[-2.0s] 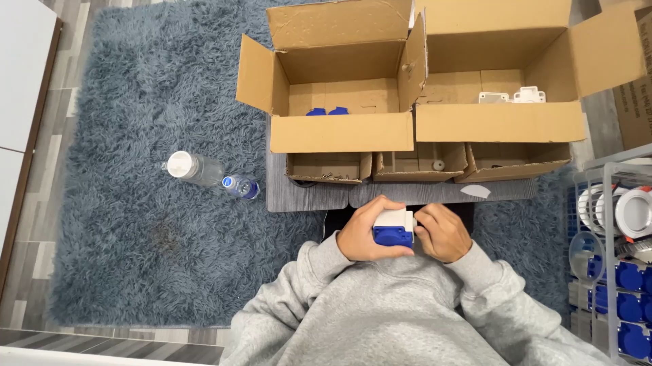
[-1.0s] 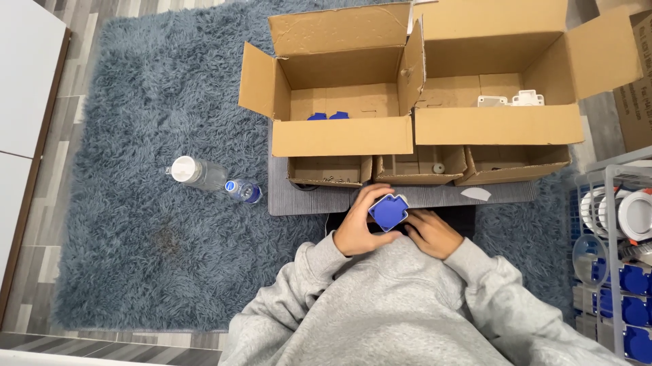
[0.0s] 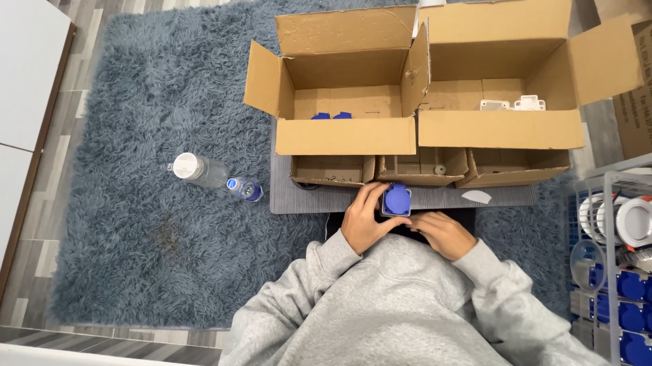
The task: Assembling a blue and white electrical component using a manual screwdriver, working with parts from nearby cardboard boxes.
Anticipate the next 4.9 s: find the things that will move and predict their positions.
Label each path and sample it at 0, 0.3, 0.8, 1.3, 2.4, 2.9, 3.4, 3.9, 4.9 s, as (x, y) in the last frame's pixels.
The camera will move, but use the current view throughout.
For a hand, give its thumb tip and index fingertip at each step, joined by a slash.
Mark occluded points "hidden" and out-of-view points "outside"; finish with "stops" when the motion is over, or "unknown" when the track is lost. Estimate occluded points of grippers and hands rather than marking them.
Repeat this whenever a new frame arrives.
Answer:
orange-handled screwdriver: hidden (407, 226) (426, 260) (449, 232) (427, 167) (395, 168) (381, 160) (374, 169) (488, 191)
left hand: (410, 219)/(389, 185) (412, 228)/(399, 201) (418, 257)/(418, 254) (434, 268)/(442, 243) (447, 333)/(461, 350) (461, 348)/(461, 349) (454, 342)/(449, 338) (464, 319)/(468, 319) (372, 180)/(374, 171)
right hand: (418, 228)/(408, 228) (427, 247)/(420, 240) (420, 273)/(412, 243) (462, 252)/(463, 236) (452, 177)/(482, 160) (407, 185)/(421, 167) (389, 176)/(400, 156) (367, 178)/(371, 171) (533, 202)/(572, 188)

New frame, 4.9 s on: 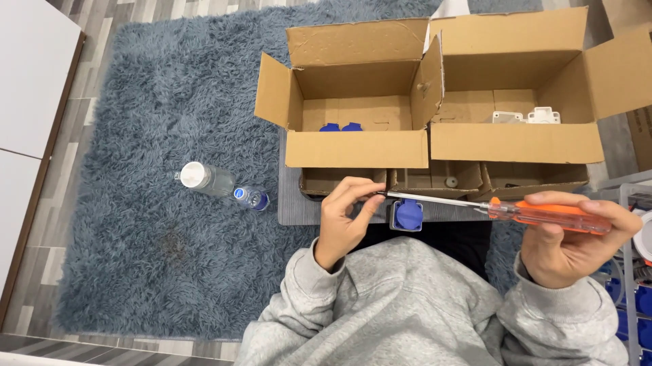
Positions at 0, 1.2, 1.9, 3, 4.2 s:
orange-handled screwdriver: (501, 209) (501, 210) (520, 215) (459, 175) (448, 181)
small metal screw: (381, 192) (379, 194) (421, 224) (418, 194) (417, 205)
left hand: (381, 196)/(383, 187) (374, 197)/(375, 192) (421, 235)/(415, 211) (422, 234)/(412, 207) (421, 233)/(410, 207)
right hand: (549, 223)/(590, 209) (544, 229)/(587, 216) (553, 221)/(617, 188) (474, 189)/(486, 146) (442, 194)/(448, 152)

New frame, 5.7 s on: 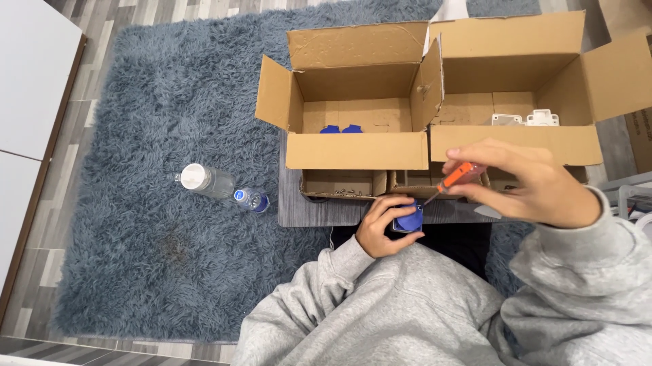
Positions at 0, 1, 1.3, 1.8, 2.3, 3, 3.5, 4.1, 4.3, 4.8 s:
orange-handled screwdriver: (450, 181) (453, 191) (453, 192) (454, 188) (454, 196) (454, 197) (452, 195) (452, 192) (452, 190) (483, 187)
right hand: (459, 194)/(452, 155) (439, 205)/(454, 163) (449, 207)/(446, 165) (437, 201)/(453, 163) (479, 208)/(450, 166) (477, 208)/(445, 168) (440, 215)/(444, 171) (448, 212)/(459, 170) (438, 201)/(467, 164) (498, 198)/(551, 161)

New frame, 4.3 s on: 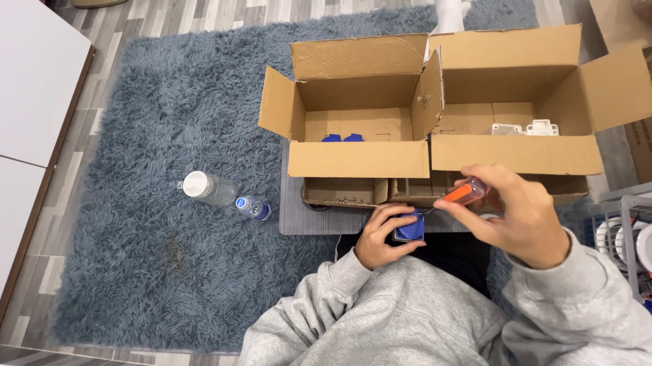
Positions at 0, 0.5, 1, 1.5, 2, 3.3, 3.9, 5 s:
orange-handled screwdriver: (453, 197) (484, 194) (420, 194) (395, 189) (406, 195) (449, 193) (458, 204) (473, 201)
small metal screw: hidden hidden hidden hidden hidden (357, 185) (355, 194) (356, 202)
left hand: (425, 245)/(414, 218) (425, 244)/(414, 219) (422, 241)/(414, 217) (416, 236)/(415, 220) (421, 238)/(414, 224) (366, 200)/(352, 184) (350, 192)/(354, 182) (353, 206)/(355, 197)
right hand: (440, 209)/(468, 172) (498, 206)/(550, 169) (435, 210)/(446, 188) (399, 196)/(412, 183) (415, 205)/(420, 191) (477, 200)/(513, 189) (488, 214)/(527, 202) (511, 208)/(555, 191)

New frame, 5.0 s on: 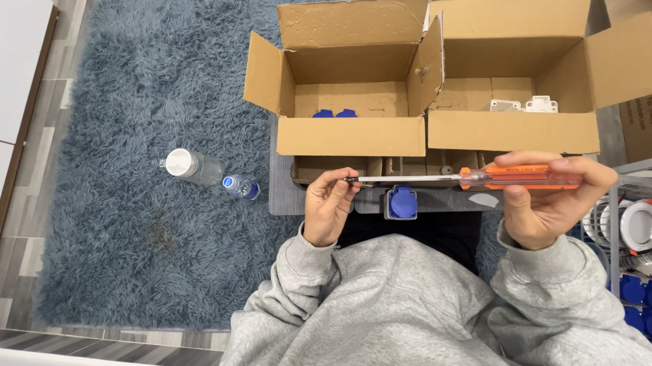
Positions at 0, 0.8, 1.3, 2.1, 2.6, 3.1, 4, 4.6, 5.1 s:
orange-handled screwdriver: (474, 178) (487, 201) (474, 198) (464, 202) (460, 202) (464, 205) (463, 206) stops
small metal screw: (349, 179) (437, 217) (415, 203) (412, 211) (412, 211) (412, 214) (413, 214) hidden hidden
left hand: (345, 183)/(348, 174) (407, 228)/(408, 203) (422, 223)/(418, 201) (416, 217)/(416, 200) stops
right hand: (514, 185)/(561, 167) (504, 209)/(545, 172) (492, 204)/(532, 169) (447, 207)/(488, 168) (479, 219)/(477, 177) (435, 219)/(485, 181) (438, 214)/(483, 176) (461, 228)/(463, 193) (425, 219)/(469, 177)

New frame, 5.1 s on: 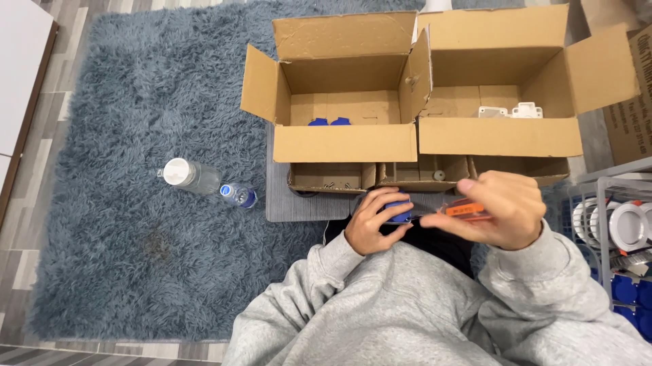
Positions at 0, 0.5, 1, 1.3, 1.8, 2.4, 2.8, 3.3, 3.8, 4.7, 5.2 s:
orange-handled screwdriver: (453, 210) (452, 208) (452, 210) (448, 210) (447, 213) (446, 211) (447, 217) (442, 213) (445, 212) (468, 196) (399, 180)
right hand: (421, 222)/(461, 180) (462, 220)/(456, 185) (473, 221)/(453, 196) (461, 222)/(455, 191) (441, 240)/(450, 193) (432, 220)/(445, 193) (466, 223)/(451, 207) (444, 231)/(452, 199) (445, 237)/(454, 197) (493, 203)/(551, 178) (397, 189)/(427, 171)

